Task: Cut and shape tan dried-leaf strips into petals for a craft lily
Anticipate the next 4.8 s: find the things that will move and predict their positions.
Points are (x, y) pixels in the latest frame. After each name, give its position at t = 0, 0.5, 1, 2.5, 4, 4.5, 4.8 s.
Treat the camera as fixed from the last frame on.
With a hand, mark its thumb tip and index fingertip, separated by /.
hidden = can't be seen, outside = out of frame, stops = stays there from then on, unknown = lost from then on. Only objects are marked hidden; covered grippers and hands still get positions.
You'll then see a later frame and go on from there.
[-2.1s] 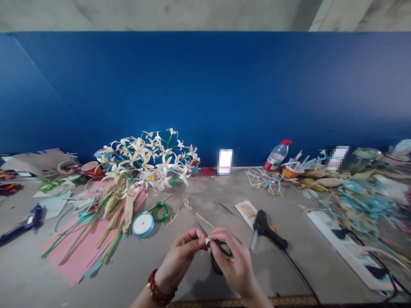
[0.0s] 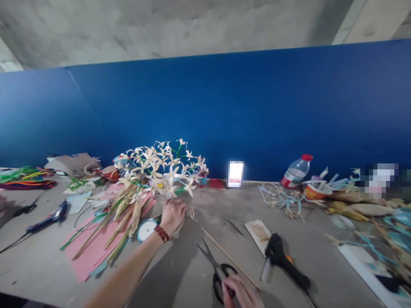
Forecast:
black-handled scissors: (217, 269) (217, 269) (216, 269) (234, 281) (217, 272) (217, 275) (217, 275)
left hand: (184, 206)/(185, 211) (180, 206)/(184, 206) (192, 250)/(200, 248) (207, 294)/(214, 250) unknown

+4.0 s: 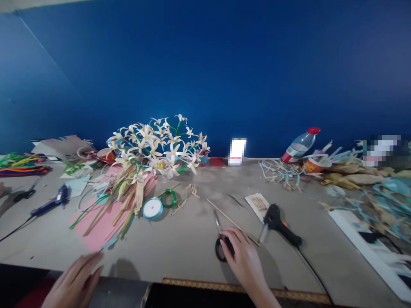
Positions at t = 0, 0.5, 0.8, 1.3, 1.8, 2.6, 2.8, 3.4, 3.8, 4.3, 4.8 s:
thin tan dried-leaf strip: (182, 203) (182, 203) (182, 203) (182, 203) (182, 203) hidden hidden (202, 216) (206, 223) (204, 213) (212, 222)
right hand: (225, 239)/(221, 235) (176, 265)/(169, 239) (234, 201)/(240, 186) (237, 207)/(238, 211) (237, 229)/(235, 231) (235, 228)/(232, 223) (240, 234)/(236, 229) (215, 221)/(208, 214) (211, 221)/(209, 224) (223, 206)/(223, 208) (216, 219)/(216, 221)

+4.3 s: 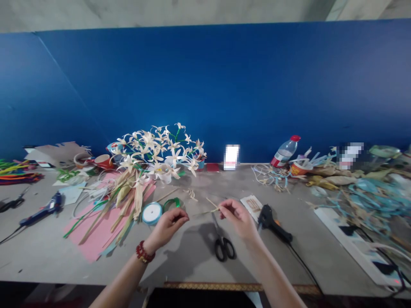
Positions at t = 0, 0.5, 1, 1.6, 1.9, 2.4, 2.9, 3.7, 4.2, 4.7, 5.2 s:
thin tan dried-leaf strip: (204, 213) (213, 219) (214, 221) (215, 220) (215, 220) (216, 223) (213, 218) (209, 219) (206, 223) (206, 220) (201, 222)
left hand: (187, 217)/(186, 221) (208, 221)/(211, 218) (213, 223)/(211, 230) (212, 221)/(215, 223) (211, 221)/(215, 225) (215, 225)/(215, 233) (212, 219)/(212, 227) (208, 219)/(210, 224) (204, 224)/(204, 225) (207, 220)/(206, 226) (200, 224)/(199, 227)
right hand: (221, 206)/(221, 209) (215, 217)/(215, 220) (216, 222)/(213, 216) (219, 217)/(220, 221) (217, 216)/(219, 221) (220, 220)/(219, 224) (220, 216)/(215, 217) (212, 216)/(211, 219) (237, 223)/(235, 227) (232, 230)/(230, 235) (227, 241)/(223, 242)

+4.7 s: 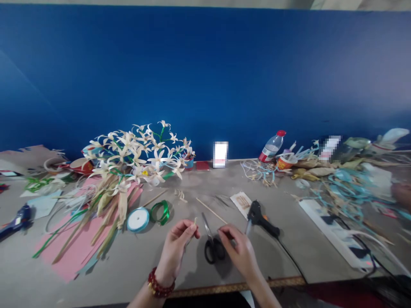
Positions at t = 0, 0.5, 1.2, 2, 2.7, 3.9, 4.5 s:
thin tan dried-leaf strip: (194, 225) (189, 227) (187, 231) (175, 215) (194, 225) (188, 235) (190, 234)
left hand: (195, 225)/(194, 231) (188, 229)/(188, 232) (186, 232)/(187, 235) (175, 214)/(176, 219) (194, 223)/(192, 226) (186, 233)/(186, 238) (188, 235)/(187, 239)
right hand: (221, 231)/(219, 236) (216, 243)/(213, 244) (215, 243)/(212, 241) (214, 245)/(212, 242) (217, 244)/(214, 243) (265, 229)/(265, 218) (263, 223)/(261, 215)

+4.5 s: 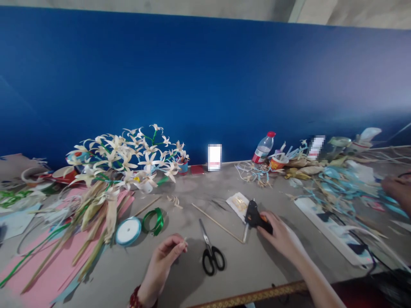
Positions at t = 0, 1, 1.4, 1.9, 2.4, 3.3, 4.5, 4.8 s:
black hot glue gun: (256, 218) (258, 219) (308, 213) (301, 220) (220, 231) (211, 234) (208, 237) (208, 238)
thin tan dried-leaf strip: (186, 243) hidden hidden (225, 210) (191, 219) (192, 226) stops
left hand: (184, 243)/(183, 249) (236, 208)/(238, 213) (236, 210)/(236, 213) (228, 214)/(224, 217) (191, 223)/(190, 226) (191, 228)/(192, 232) stops
right hand: (261, 225)/(259, 217) (262, 225)/(259, 216) (302, 215)/(293, 211) (286, 219)/(281, 216) (215, 235)/(215, 230) (211, 238)/(215, 241) (211, 239)/(217, 246) (211, 240)/(217, 247)

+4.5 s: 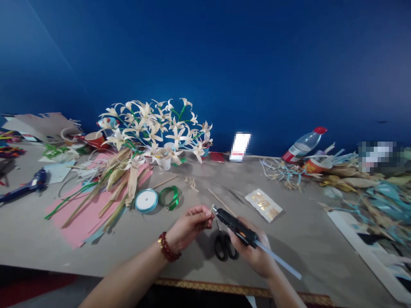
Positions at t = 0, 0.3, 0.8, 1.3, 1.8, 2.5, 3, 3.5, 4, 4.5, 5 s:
black hot glue gun: (236, 227) (236, 228) (251, 224) (270, 227) (266, 221) stops
thin tan dried-leaf strip: (213, 211) (212, 212) (207, 211) (213, 223) (213, 225) (203, 210) (205, 208) (207, 208) stops
tiny tan dried-leaf petal: hidden hidden hidden hidden (191, 184) (208, 191) (209, 202) (215, 205) (212, 206) stops
left hand: (211, 212)/(211, 217) (212, 213)/(211, 217) (208, 214)/(204, 222) (212, 227)/(211, 229) (210, 229)/(209, 232) (204, 212)/(202, 217) (205, 209)/(204, 212) (208, 208)/(207, 212) (209, 210)/(209, 214) stops
right hand: (230, 228)/(236, 237) (230, 229)/(235, 237) (252, 229)/(250, 226) (282, 234)/(276, 217) (195, 187)/(193, 185) (209, 191)/(212, 190) (213, 206)/(213, 198) (216, 203)/(218, 205) (213, 204)/(215, 206) stops

